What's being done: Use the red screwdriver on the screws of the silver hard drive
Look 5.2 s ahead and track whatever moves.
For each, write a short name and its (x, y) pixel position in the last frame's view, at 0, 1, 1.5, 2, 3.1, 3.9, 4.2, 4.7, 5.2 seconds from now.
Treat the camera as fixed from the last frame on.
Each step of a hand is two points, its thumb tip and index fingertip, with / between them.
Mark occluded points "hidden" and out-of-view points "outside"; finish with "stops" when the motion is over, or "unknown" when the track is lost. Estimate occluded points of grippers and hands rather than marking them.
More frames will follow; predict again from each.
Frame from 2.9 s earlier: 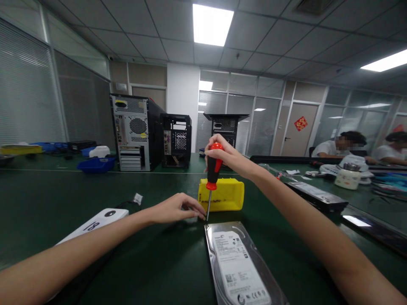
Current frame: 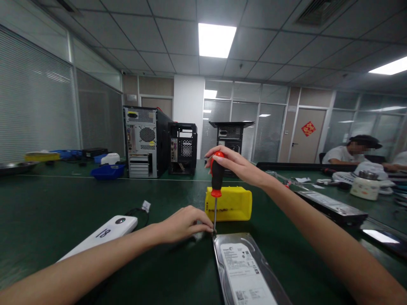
left hand: (214, 230)/(217, 233) (218, 231)/(224, 228) (218, 226)/(223, 230) (218, 226)/(223, 231) (219, 226)/(224, 229) (220, 226)/(223, 230) (219, 226)/(223, 225) stops

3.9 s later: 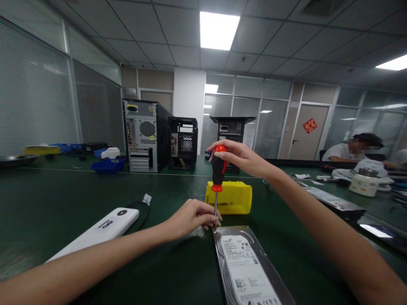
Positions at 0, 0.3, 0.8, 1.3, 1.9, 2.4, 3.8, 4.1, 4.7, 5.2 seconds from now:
left hand: (220, 219)/(224, 223) (220, 219)/(224, 218) (221, 221)/(223, 215) (221, 220)/(223, 216) (219, 211)/(222, 210) (219, 208)/(221, 208) (219, 212)/(221, 215) stops
right hand: (218, 155)/(208, 152) (217, 156)/(214, 155) (218, 149)/(208, 152) (213, 151)/(201, 149) (209, 157)/(214, 153) (217, 149)/(204, 146) (215, 151)/(208, 149) (213, 154)/(208, 150) (218, 145)/(206, 150) (214, 150)/(205, 149)

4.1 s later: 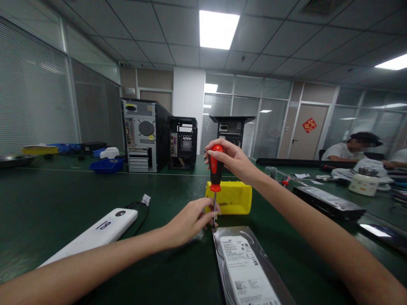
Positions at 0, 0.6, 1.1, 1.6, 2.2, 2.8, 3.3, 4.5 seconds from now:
left hand: (218, 213)/(220, 215) (219, 215)/(222, 217) (218, 214)/(222, 215) (218, 220)/(221, 217) (218, 220)/(223, 221) (220, 222)/(223, 221) (218, 220)/(222, 219) (219, 217)/(223, 217)
right hand: (212, 154)/(208, 150) (218, 145)/(206, 150) (214, 150)/(205, 149) (211, 154)/(215, 153) (214, 152)/(210, 153) (211, 152)/(216, 158) (217, 146)/(212, 144) (212, 148)/(211, 149)

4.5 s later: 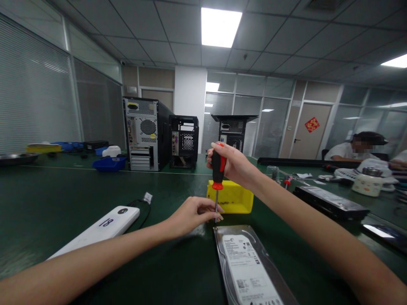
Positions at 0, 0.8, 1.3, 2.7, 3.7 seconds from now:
left hand: (221, 215)/(224, 215) (221, 218)/(224, 214) (220, 218)/(223, 215) (211, 227)/(218, 223) (210, 193)/(204, 208)

